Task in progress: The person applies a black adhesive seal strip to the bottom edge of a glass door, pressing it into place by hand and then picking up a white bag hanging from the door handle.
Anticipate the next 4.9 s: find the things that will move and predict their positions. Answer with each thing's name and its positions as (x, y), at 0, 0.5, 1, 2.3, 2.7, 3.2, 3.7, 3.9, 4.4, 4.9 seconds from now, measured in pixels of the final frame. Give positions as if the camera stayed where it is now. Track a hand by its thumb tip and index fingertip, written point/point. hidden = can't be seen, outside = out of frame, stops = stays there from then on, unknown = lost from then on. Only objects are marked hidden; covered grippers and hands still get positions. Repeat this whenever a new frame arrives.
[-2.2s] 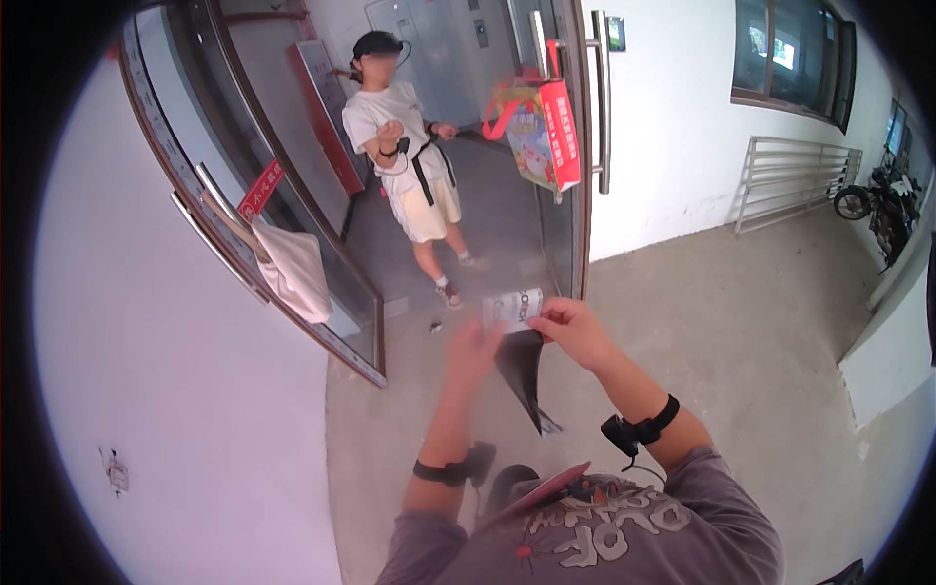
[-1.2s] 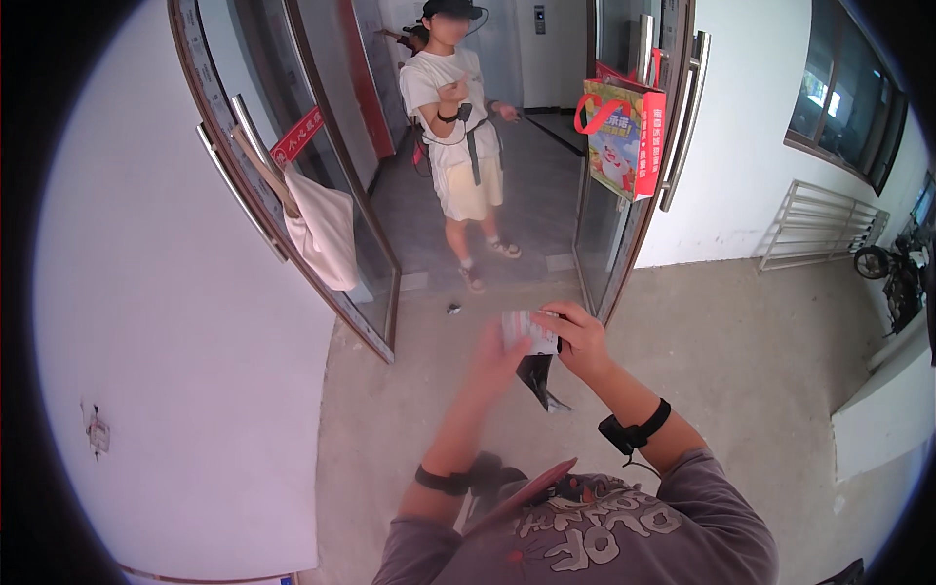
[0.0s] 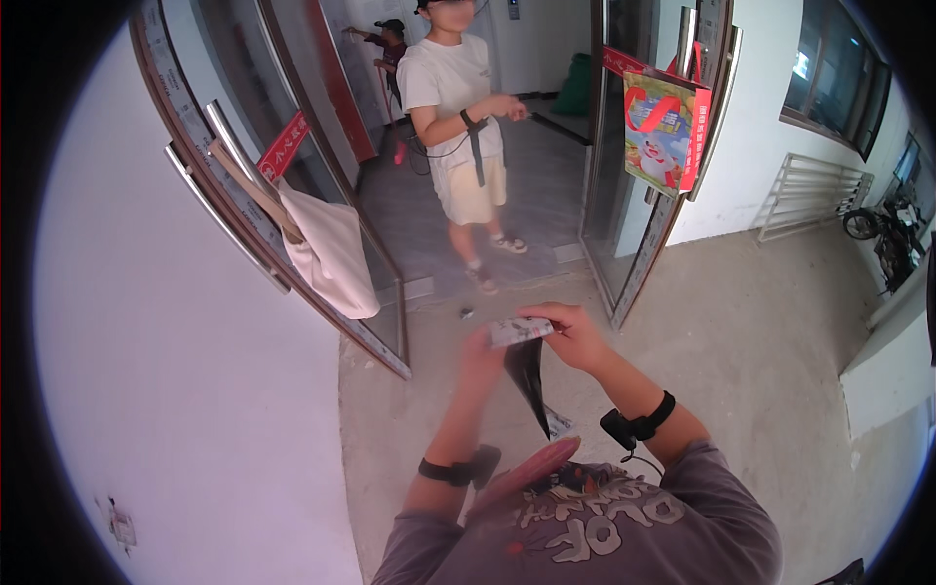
short printed protective film strip with black backing: (522, 338) (594, 322) (668, 310) (687, 333) (676, 340) (653, 334) (654, 323) (661, 298) (681, 309) (677, 314)
left hand: (507, 335)/(510, 326) (586, 332)/(586, 316) (660, 315)/(657, 298) (672, 319)/(677, 318) (671, 331)/(667, 323) (649, 330)/(650, 324) (655, 316)/(642, 311) (659, 317)/(649, 305) (667, 314)/(664, 299) (662, 312)/(663, 304)
right hand: (539, 325)/(528, 315) (615, 312)/(607, 295) (680, 305)/(680, 286) (699, 328)/(693, 319) (690, 329)/(685, 316) (671, 320)/(663, 319) (660, 328)/(651, 324) (671, 305)/(663, 299) (699, 299)/(693, 291) (699, 300)/(693, 282)

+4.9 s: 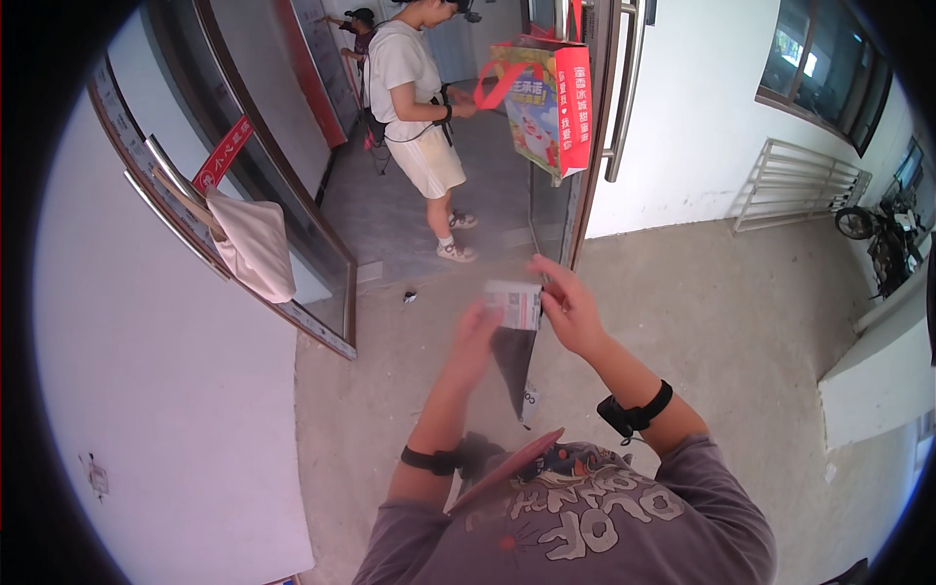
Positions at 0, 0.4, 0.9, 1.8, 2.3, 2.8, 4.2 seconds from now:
short printed protective film strip with black backing: (513, 313) (526, 306) (529, 338) (533, 345) (521, 353) (513, 325) (521, 332)
left hand: (495, 310)/(503, 301) (508, 316)/(509, 304) (519, 336)/(519, 308) (507, 341)/(509, 325) (512, 348)/(517, 328) (499, 333)/(502, 317) (517, 354)/(511, 337)
right hand: (547, 297)/(532, 276) (540, 308)/(531, 296) (551, 327)/(529, 319) (544, 335)/(530, 326) (553, 336)/(527, 340) (537, 333)/(523, 320) (546, 342)/(536, 330)

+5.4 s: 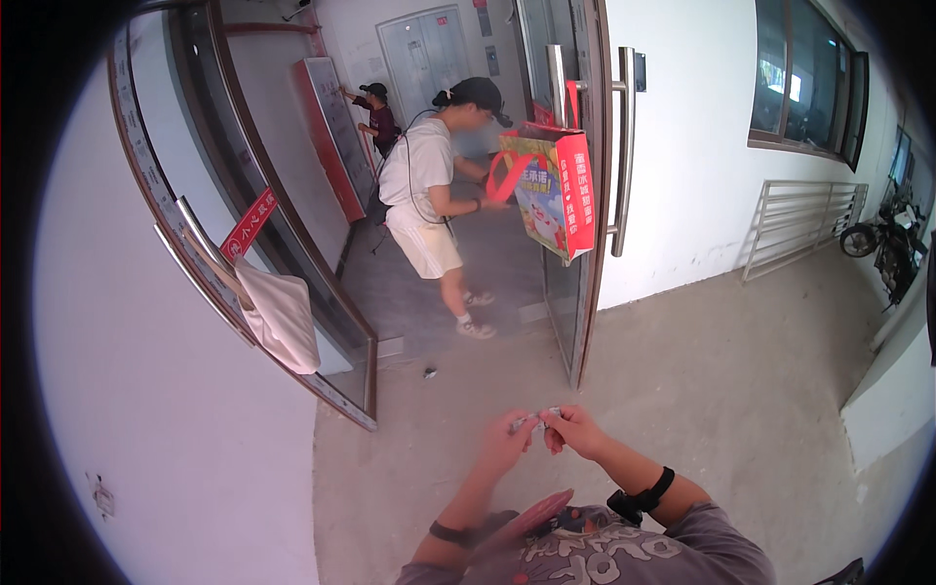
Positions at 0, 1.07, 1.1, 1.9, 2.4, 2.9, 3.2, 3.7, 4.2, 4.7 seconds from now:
short printed protective film strip with black backing: (535, 418) (559, 404) (563, 389) (486, 391) (450, 391) stops
left hand: (533, 421)/(534, 417) (508, 428)/(505, 416) (499, 429)/(498, 417) (464, 478)/(466, 471) (500, 457)/(499, 450) (426, 460)/(427, 457) (386, 448)/(388, 447) (358, 452)/(361, 450) (341, 431)/(330, 432) (327, 413)/(314, 413)
right hand: (545, 414)/(546, 429) (552, 405)/(550, 395) (561, 392)/(560, 379) (624, 463)/(626, 466) (640, 457)/(640, 458) (614, 428)/(616, 429) (557, 403)/(557, 403) (449, 376)/(450, 378) (405, 441)/(406, 443) (380, 449)/(380, 449)

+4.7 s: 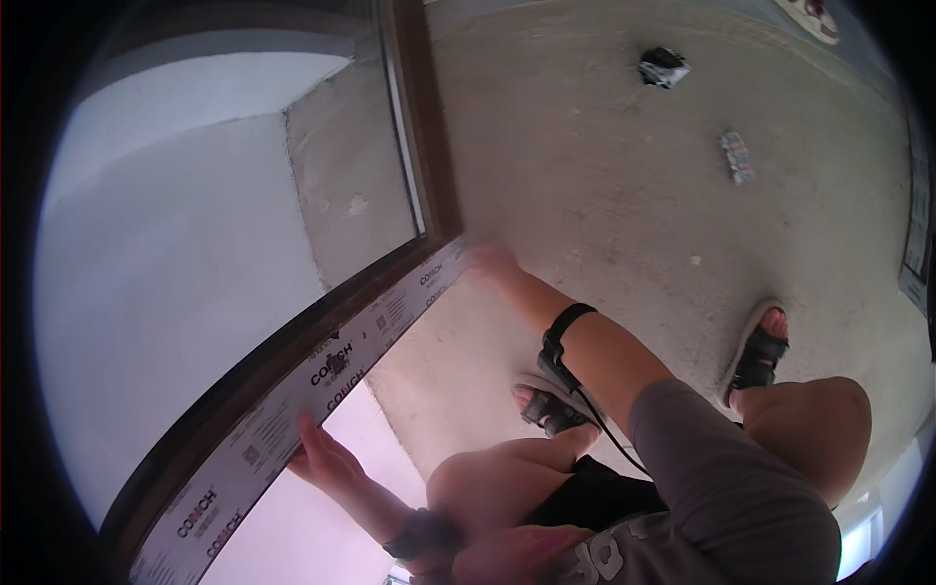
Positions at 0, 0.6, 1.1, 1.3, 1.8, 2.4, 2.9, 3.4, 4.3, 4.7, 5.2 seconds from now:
left hand: (295, 416)/(263, 411) (297, 432)/(255, 425) (297, 435)/(255, 425) (296, 434)/(251, 428) (296, 435)/(250, 426) (293, 430)/(255, 421) (297, 425)/(260, 415) (330, 400)/(299, 387) (380, 538)/(430, 523) outside unknown
right hand: (470, 266)/(470, 263) (472, 246)/(468, 251) (473, 244)/(473, 245) (473, 245)/(475, 245) (469, 244)/(471, 248) (466, 252)/(470, 251) (468, 261)/(474, 260) (471, 307)/(476, 309) outside unknown

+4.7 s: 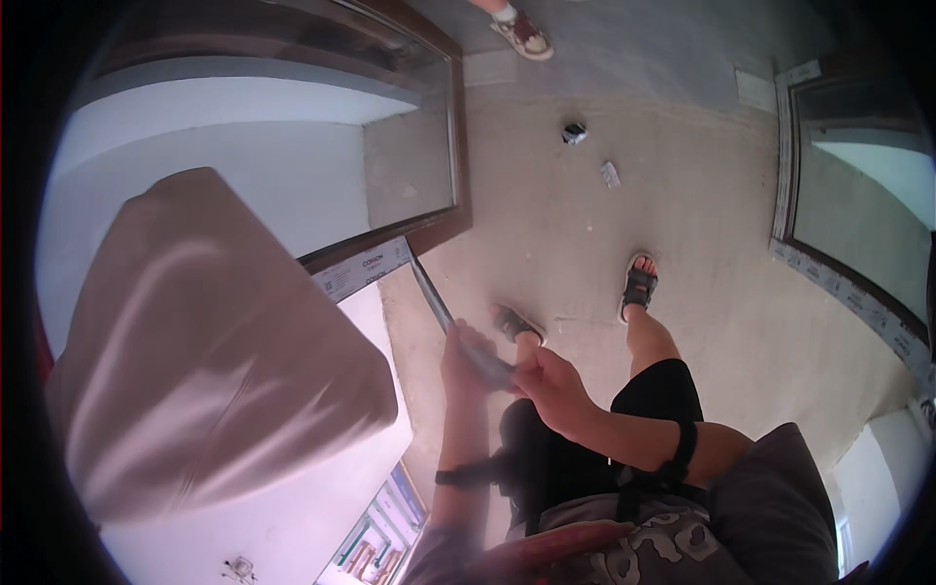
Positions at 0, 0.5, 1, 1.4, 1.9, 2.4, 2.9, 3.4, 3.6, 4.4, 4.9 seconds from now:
long printed protective film strip with black backing: (446, 319) (475, 338) (443, 311) (404, 321) (409, 399) (417, 466) (456, 538) (427, 571) (442, 487) (323, 484) (290, 495)
white cloth tote bag: (219, 358) (219, 358) (219, 358) (219, 358) (219, 358) (219, 358) (219, 358) (219, 358) (219, 358) (200, 405) hidden
left hand: (455, 325)/(465, 323) (518, 365)/(560, 343) (431, 315)/(489, 287) (415, 289)/(423, 283) (425, 296)/(436, 299) (482, 315)/(480, 330) (487, 351)/(494, 351) (514, 358)/(503, 346) (509, 350)/(512, 337) (408, 361)/(414, 354) (381, 352)/(389, 344)
right hand: (523, 377)/(526, 379) (628, 414)/(631, 410) (645, 332)/(638, 325) (538, 255)/(539, 238) (460, 295)/(473, 293) (474, 318)/(482, 331) (554, 339)/(550, 343) (489, 435)/(490, 425) (492, 359)/(502, 356) unknown

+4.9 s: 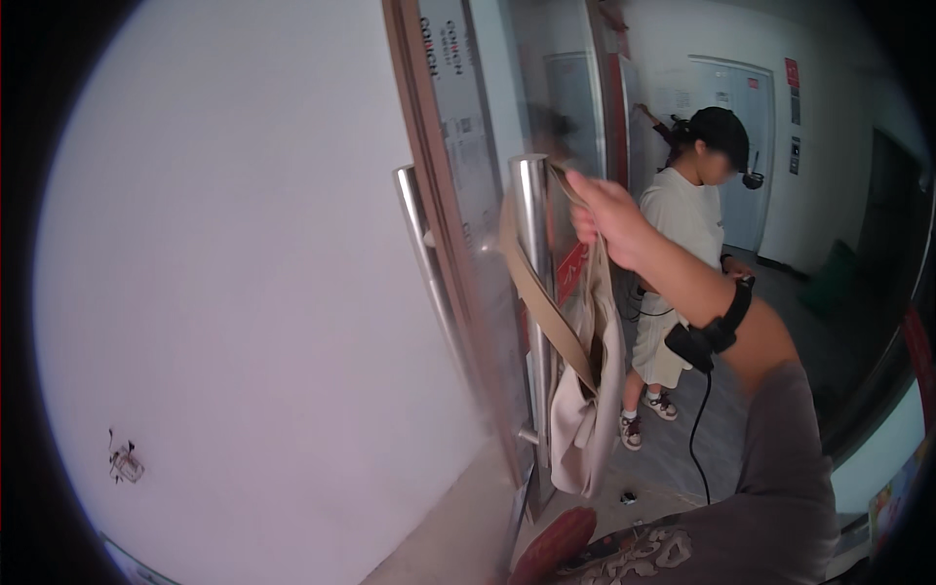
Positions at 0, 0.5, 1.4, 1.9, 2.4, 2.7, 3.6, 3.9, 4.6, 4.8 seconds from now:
long printed protective film strip with black backing: (516, 519) hidden hidden hidden hidden hidden (581, 530) (546, 527) stops
white cloth tote bag: (585, 388) (664, 337) hidden hidden hidden hidden hidden hidden hidden hidden
left hand: (524, 523)/(522, 525) (573, 500)/(569, 500) (721, 540)/(717, 537) (736, 538)/(731, 536) (742, 532)/(736, 530) (738, 527)/(732, 525) (602, 539)/(594, 538) (564, 560)/(556, 560) (565, 571)/(558, 567) (577, 573)/(569, 569)
right hand: (573, 172)/(579, 197) (726, 80)/(731, 114) unknown

